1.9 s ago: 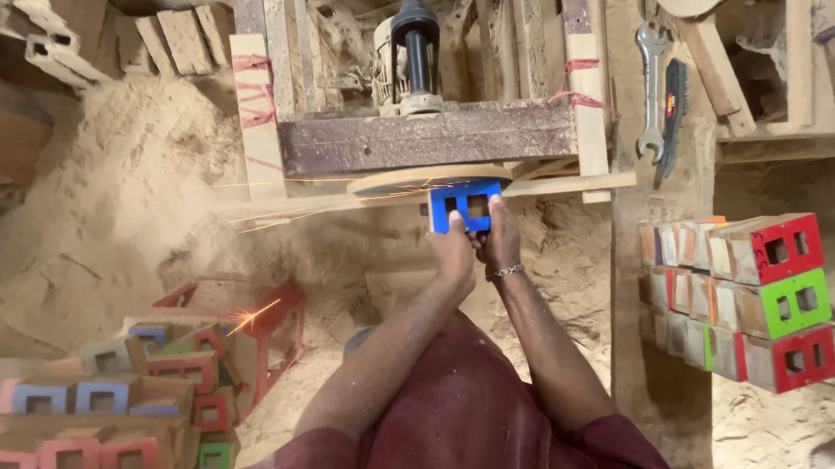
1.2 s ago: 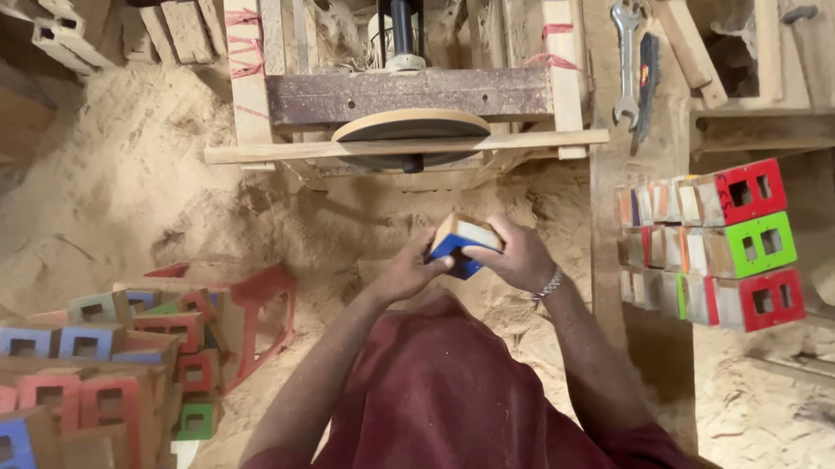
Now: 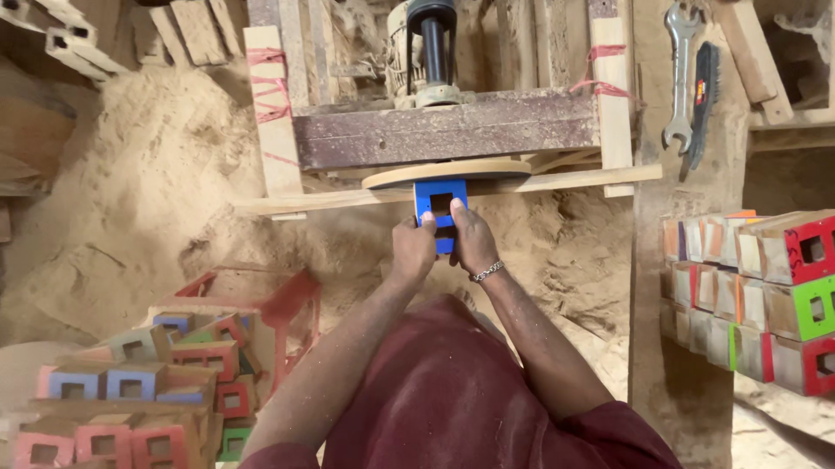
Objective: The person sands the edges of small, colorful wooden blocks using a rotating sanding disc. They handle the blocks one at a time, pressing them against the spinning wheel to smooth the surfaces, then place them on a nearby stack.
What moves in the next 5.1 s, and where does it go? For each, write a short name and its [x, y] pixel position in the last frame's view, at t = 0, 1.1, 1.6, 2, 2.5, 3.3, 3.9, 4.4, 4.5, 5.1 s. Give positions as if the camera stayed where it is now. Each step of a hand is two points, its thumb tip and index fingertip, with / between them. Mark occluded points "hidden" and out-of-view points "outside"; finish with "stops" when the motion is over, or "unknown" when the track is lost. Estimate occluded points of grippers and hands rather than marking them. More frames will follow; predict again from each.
small blue two-hole wooden block: [441, 212] [521, 215] [461, 326] [439, 235] [439, 202] [493, 201] [833, 398] outside stops
left hand: [429, 212]/[439, 224] [499, 199]/[497, 207] [458, 281]/[469, 274] [438, 214]/[451, 212] [442, 183]/[454, 190] [465, 181]/[477, 181] [495, 294]/[500, 295] [398, 211]/[403, 222] [401, 207]/[407, 217] [414, 227]/[412, 232]
right hand: [457, 199]/[441, 225] [529, 194]/[526, 211] [475, 299]/[493, 270] [479, 216]/[464, 215] [472, 183]/[464, 194] [521, 185]/[500, 181] [669, 327]/[696, 327] [636, 275]/[678, 283] [586, 302]/[621, 312] [540, 426]/outside

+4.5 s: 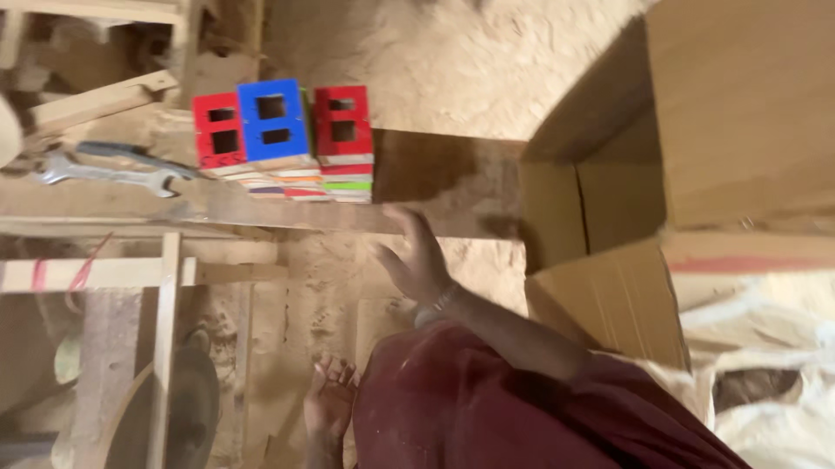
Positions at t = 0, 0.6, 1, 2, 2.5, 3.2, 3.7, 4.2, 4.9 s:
large open cardboard box: [672, 176] [706, 154] [733, 151] hidden hidden hidden hidden hidden hidden
long blue six-hole wooden block: outside outside outside outside outside outside [372, 391] [293, 459] [279, 352]
left hand: [316, 368]/[330, 359] [346, 347]/[354, 345] [347, 335]/[353, 334] outside outside outside [401, 398]/[409, 391] [320, 445]/[325, 442] [308, 348]/[320, 341]
right hand: [377, 249]/[391, 214] [557, 246]/[616, 254] [623, 180]/[680, 169] [431, 271]/[428, 262] [394, 260]/[394, 249] [421, 393]/[356, 410] [387, 298]/[376, 298] [306, 330]/[319, 338] [287, 241]/[313, 256]

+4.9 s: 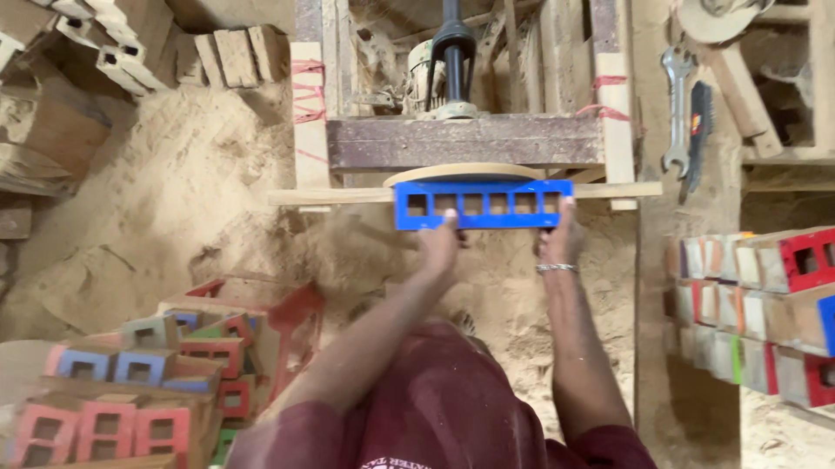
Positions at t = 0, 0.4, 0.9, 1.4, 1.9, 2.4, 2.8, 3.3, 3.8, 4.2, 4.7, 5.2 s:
long blue six-hole wooden block: [484, 205] [567, 201] [518, 306] [470, 329] [433, 274] [494, 263] [523, 296] [416, 259] [377, 204] [491, 201] [545, 251] [459, 302]
left hand: [451, 213]/[456, 223] [528, 211]/[525, 216] [453, 317]/[452, 290] [452, 329]/[453, 292] [423, 232]/[435, 242] [483, 224]/[485, 235] [511, 254]/[512, 240] [371, 260]/[372, 255] [339, 211]/[345, 207] [452, 211]/[447, 212] [483, 264]/[491, 266] [450, 281]/[460, 271]
right hand: [572, 199]/[552, 222] [660, 195]/[621, 210] [619, 332]/[612, 285] [474, 324]/[494, 279] [453, 222]/[442, 231] [510, 214]/[495, 226] [522, 241]/[520, 242] [504, 261]/[487, 272] [465, 201]/[453, 228] [578, 195]/[558, 219] [632, 253]/[615, 250] [474, 263]/[475, 257]

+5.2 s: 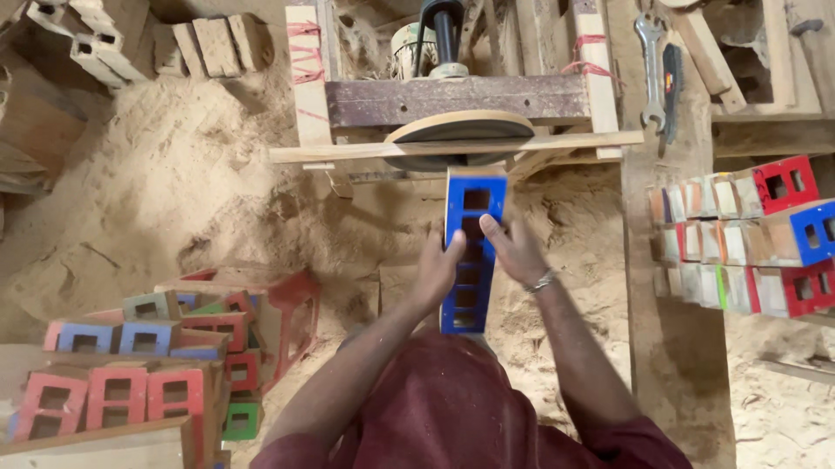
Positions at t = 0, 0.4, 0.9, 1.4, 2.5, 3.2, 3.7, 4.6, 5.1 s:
long blue six-hole wooden block: [471, 251] [447, 233] [506, 225] [534, 271] [489, 209] [496, 252] [511, 183] [458, 265] [438, 233]
left hand: [459, 237]/[467, 230] [431, 193]/[442, 208] [493, 190]/[492, 200] [508, 241]/[505, 228] [438, 181]/[450, 188] [463, 243]/[456, 224] [455, 175]/[463, 176] [481, 238]/[467, 211] [396, 294]/[404, 291]
right hand: [482, 216]/[480, 216] [458, 188]/[439, 204] [521, 186]/[501, 199] [523, 239]/[522, 238] [567, 231]/[539, 237] [575, 281]/[550, 272] [575, 167]/[592, 175] [508, 234]/[497, 221] [472, 164]/[459, 173]

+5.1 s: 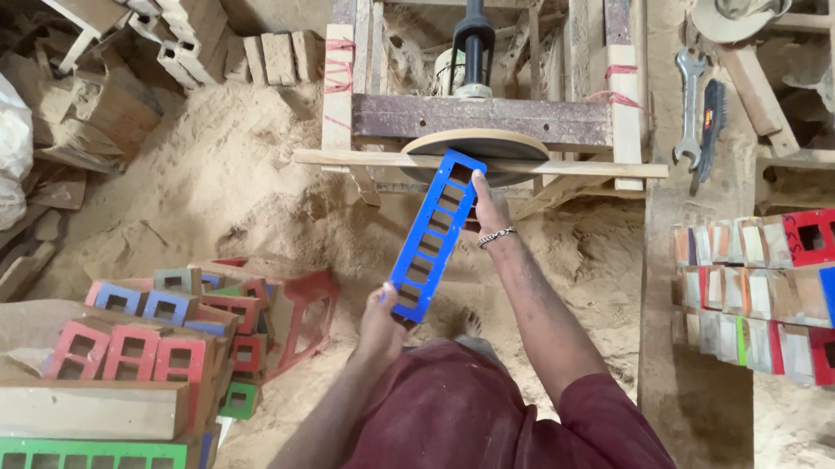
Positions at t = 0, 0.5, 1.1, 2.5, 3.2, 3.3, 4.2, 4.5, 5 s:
long blue six-hole wooden block: [436, 236] [411, 234] [412, 261] [508, 197] [455, 260] [460, 264] [441, 237] [432, 243] [415, 231]
left hand: [386, 289]/[396, 288] [353, 263]/[366, 264] [354, 309]/[344, 290] [450, 184]/[467, 188] [446, 217]/[444, 200] [462, 248]/[462, 219] [400, 286]/[417, 288] [387, 281]/[407, 285] [345, 257]/[341, 242]
right hand: [477, 172]/[465, 180] [470, 181]/[463, 203] [482, 243]/[461, 228] [579, 188]/[567, 194] [502, 293]/[496, 286] [492, 290]/[512, 260] [477, 170]/[477, 192] [475, 178]/[478, 202] [499, 219]/[477, 212]

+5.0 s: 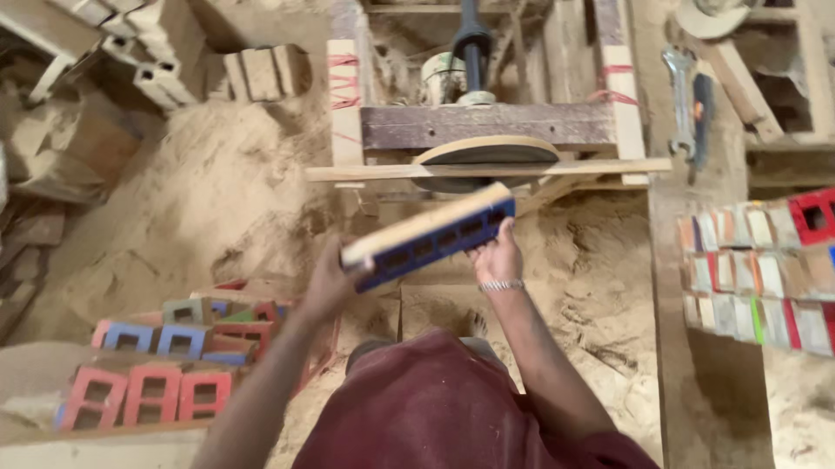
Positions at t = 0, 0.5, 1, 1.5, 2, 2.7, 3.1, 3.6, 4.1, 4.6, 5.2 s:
long blue six-hole wooden block: [431, 237] [493, 261] [459, 244] [420, 176] [512, 172] [537, 244] [616, 374] [648, 357] hidden hidden hidden
long plain-sided wooden block: [98, 449] [98, 449] [98, 449] [98, 449] [98, 449] [98, 449] [98, 449] [98, 449] [98, 449] [156, 388] [158, 395]
left hand: [365, 269]/[359, 254] [416, 291]/[420, 287] [404, 263]/[410, 254] [367, 174]/[373, 178] [467, 168]/[472, 180] [441, 224]/[467, 230] [408, 276]/[404, 281] [374, 269]/[367, 275] [321, 293]/[290, 291] [301, 352]/[240, 356] [254, 347]/[229, 335]
right hand: [510, 218]/[486, 213] [596, 263]/[567, 234] [548, 239]/[521, 230] [499, 170]/[485, 179] [591, 168]/[574, 173] [641, 273]/[610, 267] [583, 393]/[597, 390] [570, 366]/[596, 369] [518, 262]/[522, 248] [467, 252]/[466, 239] [486, 262]/[484, 250]

